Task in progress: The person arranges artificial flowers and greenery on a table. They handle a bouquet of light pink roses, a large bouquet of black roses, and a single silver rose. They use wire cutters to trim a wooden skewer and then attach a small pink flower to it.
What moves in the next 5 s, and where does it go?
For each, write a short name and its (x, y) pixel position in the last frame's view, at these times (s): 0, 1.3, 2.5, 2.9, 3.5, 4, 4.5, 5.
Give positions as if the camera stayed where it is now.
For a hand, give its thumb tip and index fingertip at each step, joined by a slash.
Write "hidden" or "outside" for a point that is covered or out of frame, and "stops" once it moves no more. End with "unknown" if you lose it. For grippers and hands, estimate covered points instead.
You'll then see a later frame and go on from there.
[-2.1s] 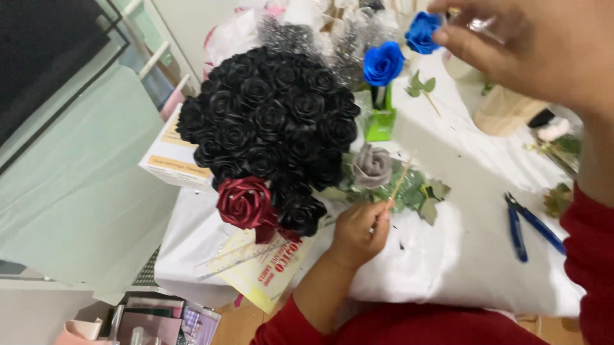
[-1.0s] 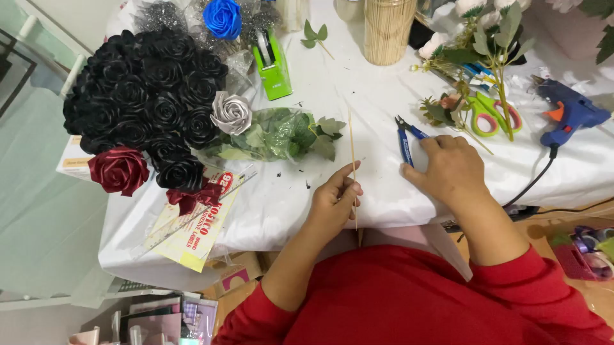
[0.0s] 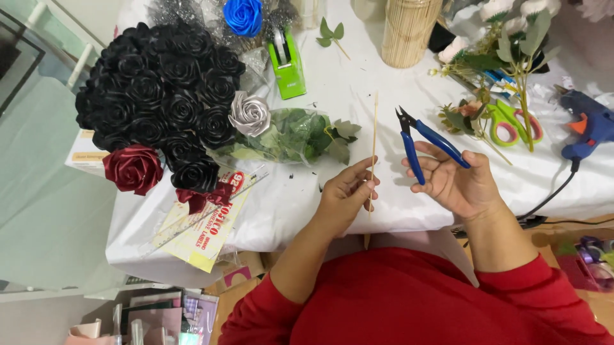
blue-handled wire cutters: (422, 141) (406, 149) stops
long wooden skewer: (372, 171) (412, 82) hidden hidden hidden hidden hidden hidden
clear tub of wooden skewers: (409, 29) (409, 29) (409, 29) (409, 29) (411, 16) (410, 18) (386, 37) (372, 48)
left hand: (372, 183)/(374, 159) (398, 101)/(400, 81) (378, 95)/(377, 73) (380, 98)/(380, 75) (380, 97)/(378, 75) (381, 98)/(380, 76) (378, 94)/(377, 71) (376, 93)/(374, 73)
right hand: (471, 155)/(414, 144) (427, 65)/(428, 61) outside outside outside (421, 10)/(431, 6) (388, 26)/(400, 29) (390, 21)/(396, 23)

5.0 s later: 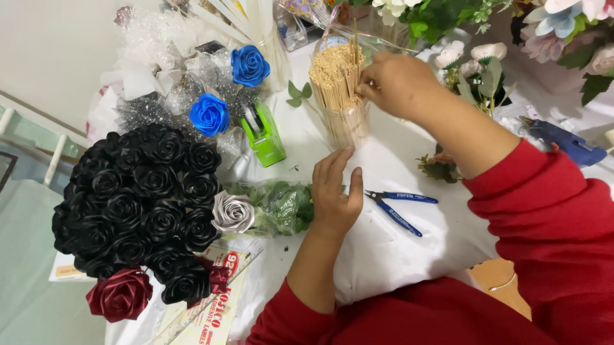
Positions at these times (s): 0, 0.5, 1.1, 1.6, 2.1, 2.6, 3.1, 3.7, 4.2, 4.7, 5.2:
blue-handled wire cutters: (395, 204) (395, 204) (395, 204) (395, 204) (395, 204) (398, 205) (403, 196) (419, 213) (406, 222) (400, 223) (400, 229)
short wooden skewer: hidden hidden (357, 68) (404, 89) (433, 203) (365, 235) (362, 220) (358, 210) (367, 212) (367, 214) (361, 216)
left hand: (355, 168)/(350, 152) (357, 171)/(352, 153) (355, 171)/(350, 154) (351, 174)/(350, 156) (404, 250)/(410, 248) (372, 271)/(371, 254) (371, 254)/(370, 239) (364, 243)/(364, 229) (371, 244)/(371, 230) (375, 248)/(372, 233) (371, 251)/(369, 236)
right hand: (355, 94)/(361, 92) (362, 95)/(374, 98) (361, 76)/(362, 78) (445, 42)/(449, 53) (460, 156)/(461, 166) (403, 239)/(403, 198) (420, 224)/(416, 192) (449, 235)/(400, 219) (422, 252)/(385, 226) (420, 244)/(375, 231) (418, 254)/(377, 238)

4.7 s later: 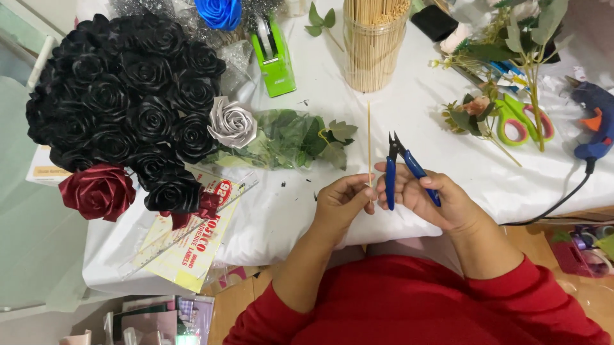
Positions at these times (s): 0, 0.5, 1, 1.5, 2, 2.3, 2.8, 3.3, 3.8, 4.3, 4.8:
right hand: (423, 185)/(376, 170) (418, 197)/(377, 178) (413, 203)/(379, 178) (411, 202)/(380, 177) stops

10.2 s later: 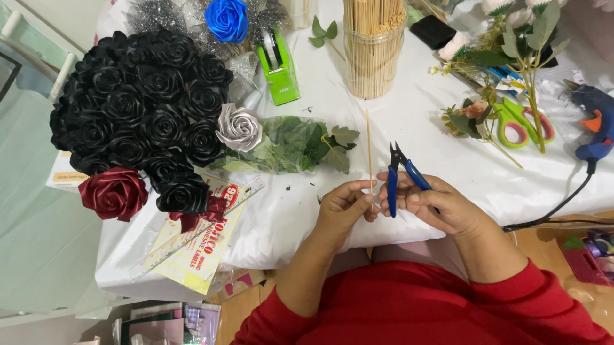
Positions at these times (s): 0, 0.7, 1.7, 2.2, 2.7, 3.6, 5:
blue-handled wire cutters: (402, 172) (403, 172) (401, 172) (402, 173) (403, 173) (391, 182) (405, 204)
short wooden skewer: (370, 160) (370, 160) (371, 159) (371, 160) (371, 161) (369, 164) (388, 175)
left hand: (371, 197)/(373, 184) (371, 197)/(373, 185) (373, 197)/(374, 184) (372, 198)/(374, 184) (373, 197)/(374, 184) (372, 195)/(376, 180) (385, 212)/(389, 199)
right hand: (411, 200)/(381, 178) (411, 201)/(381, 178) (411, 200)/(381, 178) (411, 201)/(381, 178) (411, 201)/(381, 178) (393, 204)/(375, 199) (412, 212)/(395, 224)

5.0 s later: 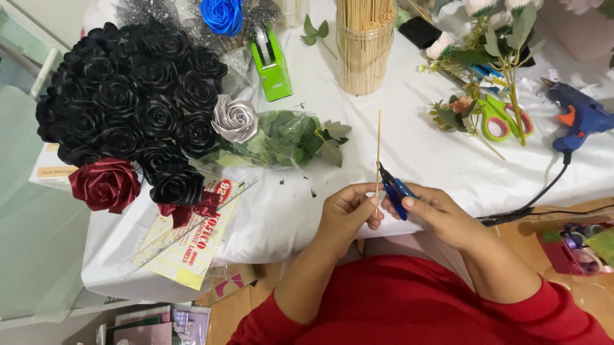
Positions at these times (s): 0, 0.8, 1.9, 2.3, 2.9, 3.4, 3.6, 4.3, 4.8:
blue-handled wire cutters: (394, 189) (394, 189) (398, 190) (401, 186) (404, 199) (401, 209) (400, 207) (403, 208) (401, 202)
short wooden skewer: (378, 163) (376, 163) (379, 164) (383, 162) (386, 174) (385, 183) (385, 182) (390, 182) (386, 177)
left hand: (376, 199)/(379, 186) (375, 197)/(379, 185) (373, 197)/(380, 187) (375, 192)/(378, 184) (386, 203)/(384, 192) (382, 208)/(381, 199) (381, 208)/(380, 200) (385, 208)/(385, 199) (382, 204)/(382, 194)
right hand: (401, 196)/(386, 209) (402, 192)/(388, 205) (406, 199)/(393, 201) (409, 200)/(398, 200) (410, 209)/(399, 201) (407, 218)/(395, 218) (406, 217)/(391, 216) (407, 223)/(392, 213) (409, 208)/(398, 220)

